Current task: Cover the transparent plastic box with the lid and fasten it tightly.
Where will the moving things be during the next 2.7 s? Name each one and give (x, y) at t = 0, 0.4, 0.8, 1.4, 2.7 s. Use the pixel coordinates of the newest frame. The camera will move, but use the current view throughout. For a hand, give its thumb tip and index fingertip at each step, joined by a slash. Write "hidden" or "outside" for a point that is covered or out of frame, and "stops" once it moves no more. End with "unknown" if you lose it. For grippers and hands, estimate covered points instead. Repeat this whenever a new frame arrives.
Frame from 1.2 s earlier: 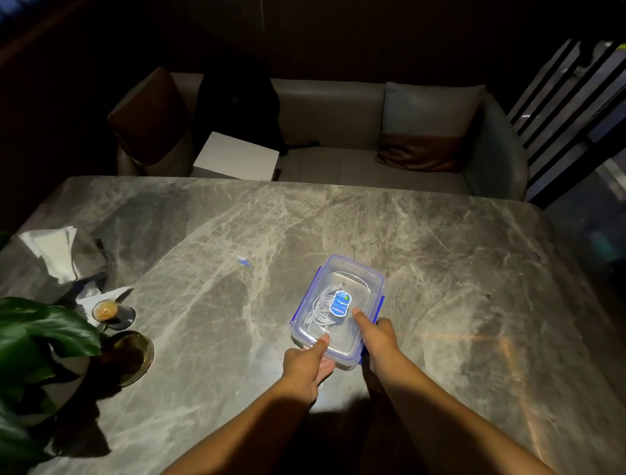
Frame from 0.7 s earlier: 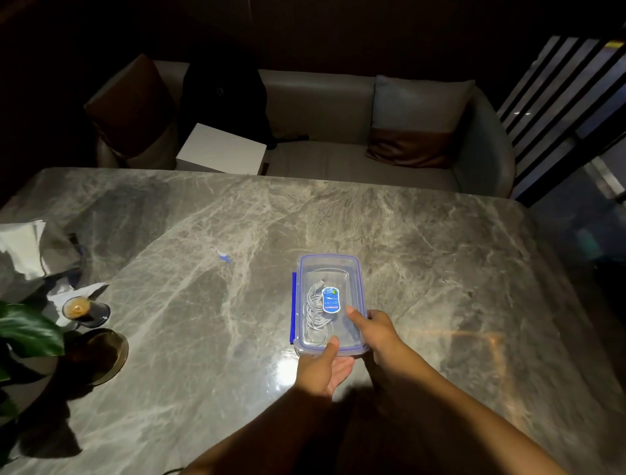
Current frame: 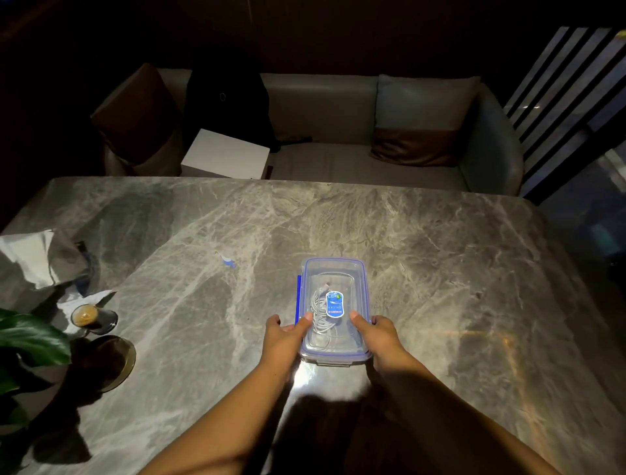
left hand: (312, 318)/(281, 319) (312, 321)/(298, 325) (312, 323)/(297, 312) (308, 319)/(298, 299) (309, 310)/(302, 313)
right hand: (350, 313)/(355, 321) (347, 315)/(356, 323) (355, 325)/(361, 318) (355, 324)/(366, 308) (348, 342)/(354, 335)

